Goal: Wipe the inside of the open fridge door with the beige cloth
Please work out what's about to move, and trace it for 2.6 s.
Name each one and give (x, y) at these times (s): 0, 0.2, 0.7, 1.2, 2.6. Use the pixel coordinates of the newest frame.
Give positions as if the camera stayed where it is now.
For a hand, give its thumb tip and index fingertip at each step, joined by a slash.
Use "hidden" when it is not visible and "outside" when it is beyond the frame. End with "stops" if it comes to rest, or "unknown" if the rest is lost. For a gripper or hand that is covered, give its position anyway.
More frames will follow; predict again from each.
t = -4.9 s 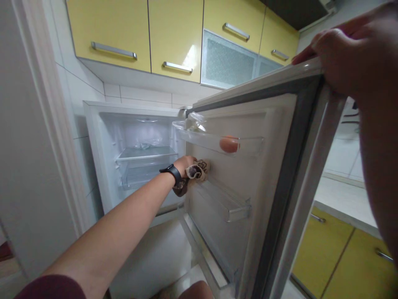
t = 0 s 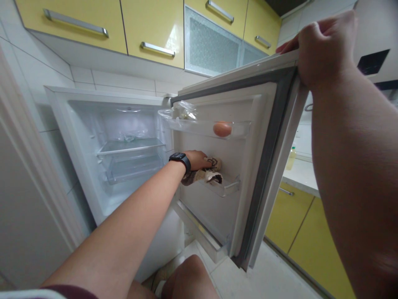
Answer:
beige patterned cloth: (208, 173) (208, 173) (208, 173) (215, 176) (268, 209)
left hand: (212, 166)/(205, 166) (212, 165)/(205, 166) (212, 168)/(206, 166) (218, 173)/(216, 169) (265, 199)/(261, 184)

